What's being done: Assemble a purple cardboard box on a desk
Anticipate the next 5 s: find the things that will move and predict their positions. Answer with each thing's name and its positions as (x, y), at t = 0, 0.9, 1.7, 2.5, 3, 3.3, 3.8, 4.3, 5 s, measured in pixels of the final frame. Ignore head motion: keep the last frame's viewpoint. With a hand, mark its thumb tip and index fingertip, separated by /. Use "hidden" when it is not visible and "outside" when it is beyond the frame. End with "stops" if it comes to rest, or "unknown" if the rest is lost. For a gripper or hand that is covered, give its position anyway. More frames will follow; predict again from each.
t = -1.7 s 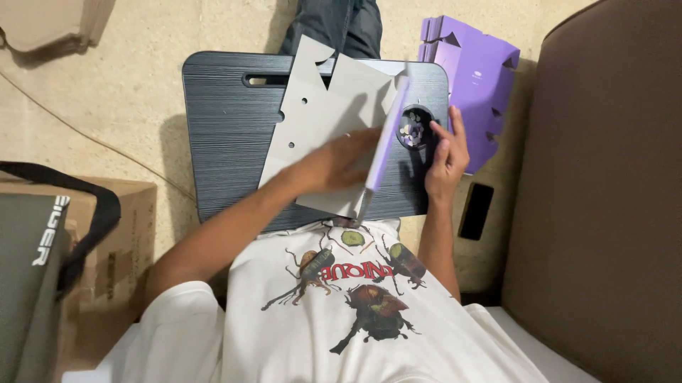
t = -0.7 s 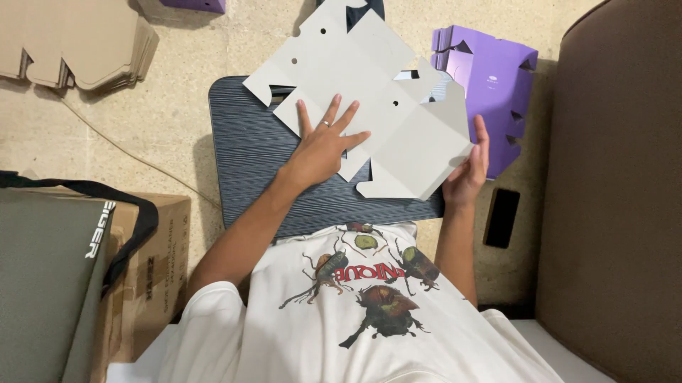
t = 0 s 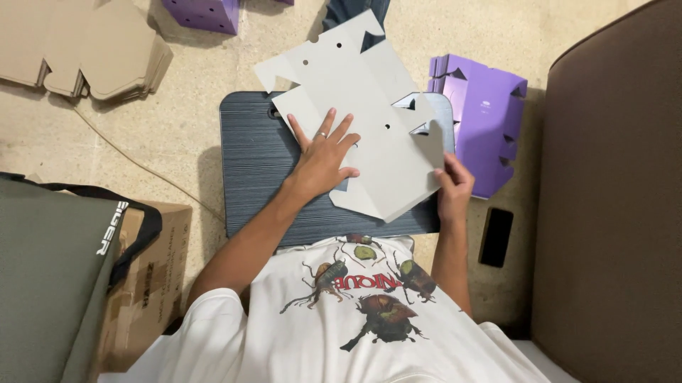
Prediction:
purple die-cut cardboard box blank: (357, 119) (352, 101) (350, 100) (360, 105) (368, 118) (371, 118) (372, 119) (372, 119) (356, 116)
left hand: (357, 174)/(357, 141) (364, 162)/(369, 132) (362, 161)/(373, 138) (374, 170)/(378, 140) (370, 187)/(378, 157) (371, 191)/(380, 141) (372, 192)/(375, 153) (369, 190)/(374, 152) (355, 171)/(358, 143)
right hand: (434, 169)/(439, 148) (356, 202)/(360, 174) (351, 195)/(368, 155) (365, 236)/(360, 205) (424, 177)/(430, 161) (394, 176)/(392, 159) (379, 192)/(381, 167) (360, 211)/(388, 148) (361, 237)/(381, 185)

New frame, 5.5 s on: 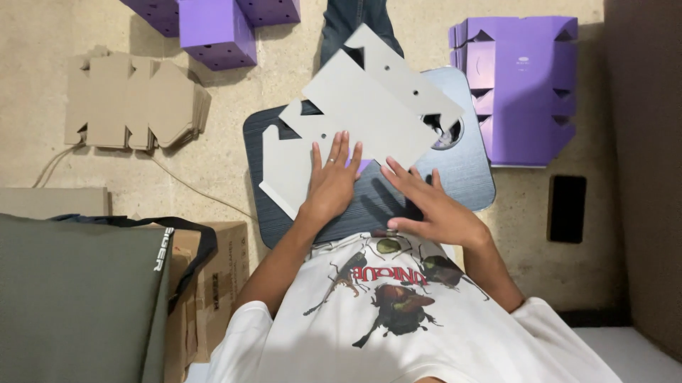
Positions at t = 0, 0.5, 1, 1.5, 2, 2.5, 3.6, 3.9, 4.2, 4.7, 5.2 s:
purple die-cut cardboard box blank: (354, 120) (356, 120) (357, 122) (358, 121) (358, 123) (330, 128) (323, 131) (323, 131) (324, 132) (325, 118) (338, 113)
left hand: (358, 173)/(361, 145) (356, 179)/(370, 143) (358, 180)/(368, 142) (363, 186)/(380, 158) (364, 186)/(381, 157) (364, 178)/(369, 157) (388, 195)/(392, 166) (391, 195)/(391, 169) (390, 195)/(392, 170) (388, 184)/(387, 171) (365, 184)/(363, 165)
right hand: (390, 227)/(380, 172) (378, 193)/(395, 142) (386, 191)/(406, 119) (386, 206)/(394, 138) (390, 172)/(409, 111) (363, 204)/(375, 140) (400, 158)/(422, 116) (395, 160)/(421, 120) (407, 159)/(424, 118) (410, 169)/(402, 146) (375, 221)/(373, 188)

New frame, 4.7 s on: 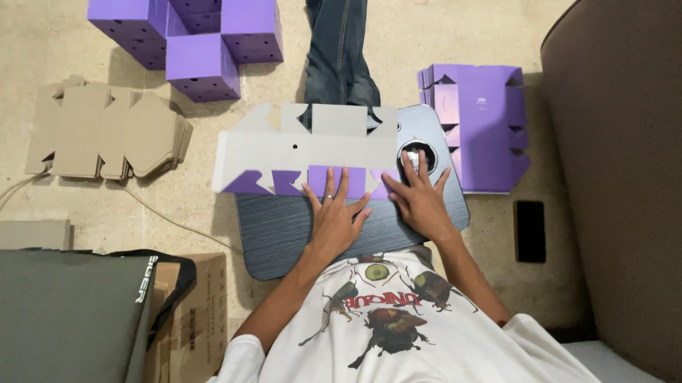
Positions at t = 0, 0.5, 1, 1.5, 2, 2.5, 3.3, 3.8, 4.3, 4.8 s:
purple die-cut cardboard box blank: (311, 150) (323, 145) (333, 134) (344, 135) (349, 133) (347, 129) (348, 130) (358, 144) (363, 151) (362, 155)
left hand: (371, 211)/(370, 198) (350, 211)/(348, 193) (335, 207)/(336, 181) (324, 216)/(334, 183) (330, 209)/(338, 179) (356, 203)/(341, 167) (355, 206)/(349, 178) (348, 223)/(347, 192) (346, 229)/(349, 182) (345, 229)/(353, 198)
right hand: (391, 196)/(383, 176) (360, 246)/(357, 215) (345, 251)/(333, 226) (387, 211)/(413, 169) (364, 228)/(371, 186) (342, 250)/(350, 193) (346, 262)/(351, 203) (371, 220)/(400, 171) (346, 230)/(370, 174) (355, 247)/(359, 188)

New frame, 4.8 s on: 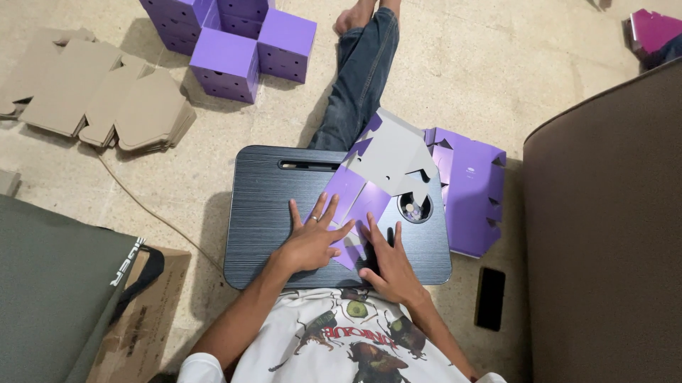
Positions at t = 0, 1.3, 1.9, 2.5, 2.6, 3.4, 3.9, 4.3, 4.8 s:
purple die-cut cardboard box blank: (375, 187) (377, 187) (380, 188) (380, 188) (380, 187) (361, 184) (361, 189) (357, 204) (355, 201)
left hand: (338, 253)/(352, 225) (339, 255)/(352, 228) (338, 252)/(355, 226) (327, 248)/(350, 223) (327, 246)/(350, 223) (368, 238)/(384, 208) (377, 244)/(364, 208) (354, 246)/(353, 219) (366, 251)/(368, 218)
right hand: (353, 274)/(367, 216) (346, 275)/(374, 205) (345, 268)/(369, 224) (349, 249)/(355, 220) (351, 245)/(355, 221) (348, 243)/(350, 220) (356, 265)/(361, 232) (351, 255)/(355, 232) (360, 262)/(378, 206)

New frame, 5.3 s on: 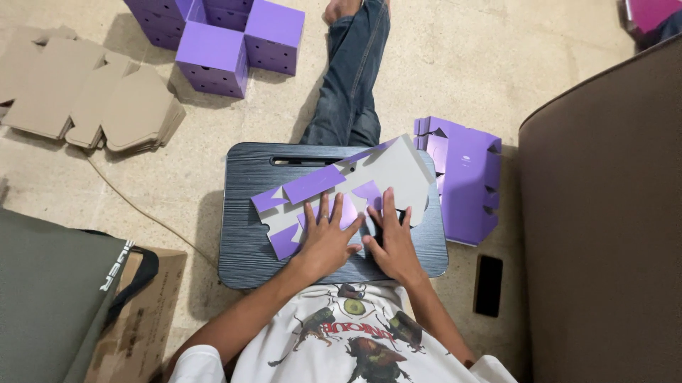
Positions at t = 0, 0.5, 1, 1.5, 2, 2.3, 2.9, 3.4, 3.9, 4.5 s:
purple die-cut cardboard box blank: (350, 196) (341, 193) (326, 203) (325, 204) (322, 203) (322, 203) (314, 203) (308, 206) (309, 210) (280, 197)
left hand: (361, 247)/(362, 215) (348, 240)/(354, 214) (354, 243)/(362, 205) (361, 239)/(352, 215) (362, 245)/(367, 219) (363, 244)/(367, 222) (346, 258)/(355, 234) (339, 257)/(350, 235) (338, 260)/(348, 238) (333, 236)/(336, 225)
right hand: (359, 237)/(385, 191) (344, 227)/(380, 189) (343, 245)/(359, 211) (380, 247)/(390, 201) (400, 236)/(389, 186) (399, 243)/(399, 189) (372, 274)/(369, 212) (380, 265)/(390, 206) (394, 257)/(407, 205) (364, 280)/(362, 229)

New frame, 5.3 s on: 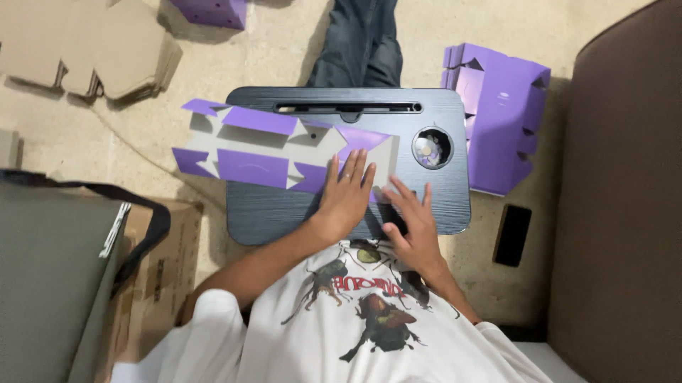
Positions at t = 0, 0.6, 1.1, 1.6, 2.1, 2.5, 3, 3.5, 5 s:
purple die-cut cardboard box blank: (290, 149) (285, 148) (286, 148) (285, 149) (283, 146) (283, 150) (289, 149) (301, 155) (400, 136)
left hand: (357, 196)/(373, 166) (362, 198)/(373, 166) (383, 204)/(370, 158) (382, 203)/(371, 159) (384, 200)/(370, 156) (387, 200)/(372, 157) (360, 218)/(372, 196) (279, 198)/(265, 183) (347, 158)/(349, 160)
right hand: (376, 226)/(381, 188) (370, 240)/(387, 173) (397, 260)/(396, 183) (378, 222)/(394, 152) (368, 185)/(384, 121) (369, 182)/(382, 125) (396, 158)/(402, 121) (408, 155)/(409, 136) (423, 168)/(435, 167)

